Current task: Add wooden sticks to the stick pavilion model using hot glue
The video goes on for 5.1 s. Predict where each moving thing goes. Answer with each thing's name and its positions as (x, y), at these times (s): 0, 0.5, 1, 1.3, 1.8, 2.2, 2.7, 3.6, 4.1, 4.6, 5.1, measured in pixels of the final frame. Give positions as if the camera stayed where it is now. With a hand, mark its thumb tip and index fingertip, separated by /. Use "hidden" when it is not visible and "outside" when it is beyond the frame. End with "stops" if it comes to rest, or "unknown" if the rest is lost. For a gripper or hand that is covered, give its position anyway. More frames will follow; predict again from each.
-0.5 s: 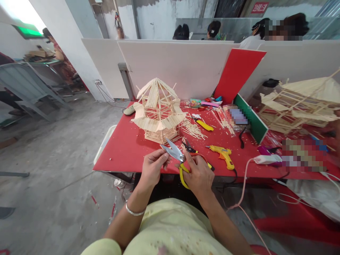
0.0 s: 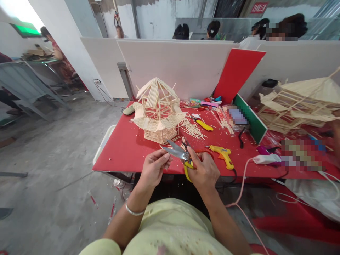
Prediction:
scissors with red and yellow handles: (186, 158) (216, 144) (181, 160) (184, 158) (166, 164) (163, 158) stops
short wooden stick piece: (168, 154) (157, 157) (158, 153) (157, 152) (155, 150) (160, 149) (163, 152) (170, 139) (161, 119) (158, 109) (158, 102)
left hand: (170, 155)/(170, 154) (160, 158)/(160, 154) (161, 155)/(164, 157) (161, 156)/(162, 158) (154, 154)/(156, 150) (159, 153)/(160, 151) (160, 153)/(163, 155) (168, 142)/(168, 146) (160, 118)/(163, 123) (160, 109)/(161, 112) (159, 104)/(159, 110)
right hand: (189, 160)/(189, 148) (204, 150)/(214, 139) (185, 162)/(183, 149) (187, 159)/(185, 147) (164, 164)/(165, 151) (164, 150)/(164, 150) (171, 150)/(169, 151) (179, 136)/(176, 137) (170, 125)/(165, 119) (168, 110)/(165, 107) (162, 101)/(159, 99)

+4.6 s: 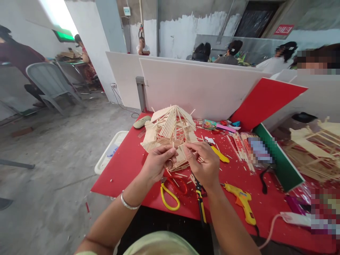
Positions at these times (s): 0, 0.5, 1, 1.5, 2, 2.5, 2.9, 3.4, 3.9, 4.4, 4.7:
yellow hot glue gun: (241, 197) (241, 197) (241, 197) (241, 197) (241, 197) (241, 197) (241, 197) (239, 195) (229, 147) (201, 125) (200, 125)
short wooden stick piece: (174, 146) (175, 137) (174, 135) (173, 136) (173, 136) (173, 136) (174, 139) (174, 139) (174, 139) (175, 136) (175, 136)
left hand: (177, 149)/(177, 149) (176, 140)/(174, 144) (175, 138)/(171, 140) (169, 139)/(170, 139) (170, 138)/(170, 139) (174, 138)/(170, 139) (175, 138)/(170, 140) (176, 139)/(172, 140) (176, 140)/(171, 142) stops
right hand: (187, 152)/(183, 147) (179, 138)/(176, 133) (177, 134)/(175, 128) (176, 134)/(175, 129) (176, 134)/(175, 129) (176, 135)/(175, 133) (195, 145)/(194, 137) (245, 207)/(247, 205) (222, 157)/(227, 155) (202, 133)/(210, 127) (202, 134)/(209, 126)

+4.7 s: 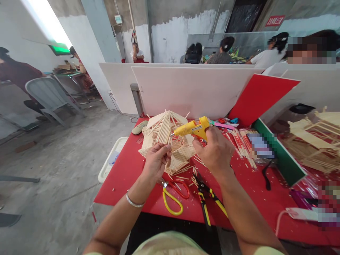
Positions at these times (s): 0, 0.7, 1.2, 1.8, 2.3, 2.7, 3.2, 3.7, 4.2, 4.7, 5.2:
left hand: (172, 147)/(167, 149) (171, 146)/(166, 147) (171, 145)/(167, 147) (170, 146)/(167, 147) (170, 143)/(168, 148) (170, 142)/(168, 145) (167, 143)/(168, 145) (168, 144)/(168, 146) (165, 142)/(167, 146) (169, 144)/(168, 147) (171, 145)/(167, 148)

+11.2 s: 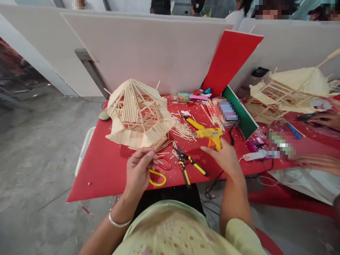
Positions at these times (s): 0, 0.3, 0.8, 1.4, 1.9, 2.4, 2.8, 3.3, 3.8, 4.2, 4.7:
yellow hot glue gun: (211, 135) (219, 154) stops
short wooden stick piece: (155, 152) (180, 158) (177, 157) (166, 142) (142, 133) (138, 123) (137, 119) stops
left hand: (153, 152)/(154, 151) (181, 158)/(181, 160) (179, 156)/(178, 157) (164, 143)/(167, 142) (143, 135)/(145, 136) (139, 125)/(139, 125) (138, 121)/(135, 125) (136, 119)/(134, 124) (135, 119)/(136, 123) (137, 120)/(133, 126) (140, 120)/(138, 125)
right hand: (203, 147)/(212, 143) (225, 162)/(226, 157) (200, 135)/(199, 134) (172, 136)/(171, 135) (145, 129)/(144, 132) (145, 126)/(140, 120) (145, 125)/(138, 119) stops

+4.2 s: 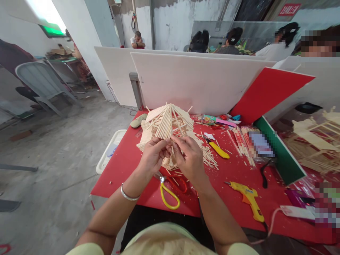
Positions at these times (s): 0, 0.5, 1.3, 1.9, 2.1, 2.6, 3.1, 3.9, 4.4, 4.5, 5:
yellow hot glue gun: (247, 195) (247, 195) (247, 193) (224, 153) (212, 136) (199, 128) (197, 128) (199, 126) (200, 127) stops
short wooden stick piece: (171, 139) (171, 140) (195, 166) (169, 150) (169, 147) (171, 143) (171, 143) (170, 141) stops
left hand: (171, 141)/(165, 144) (174, 142)/(169, 144) (197, 171)/(194, 172) (169, 152)/(170, 154) (171, 150)/(169, 152) (174, 147)/(170, 148) (173, 146)/(170, 147) (172, 144)/(169, 146) (173, 142)/(170, 146) stops
right hand: (175, 146)/(170, 136) (176, 148)/(171, 137) (253, 205)/(258, 201) (222, 166)/(221, 162) (204, 147)/(216, 144) (201, 138)/(208, 131) (200, 138)/(205, 130) (203, 136)/(207, 127) (204, 138)/(209, 129) stops

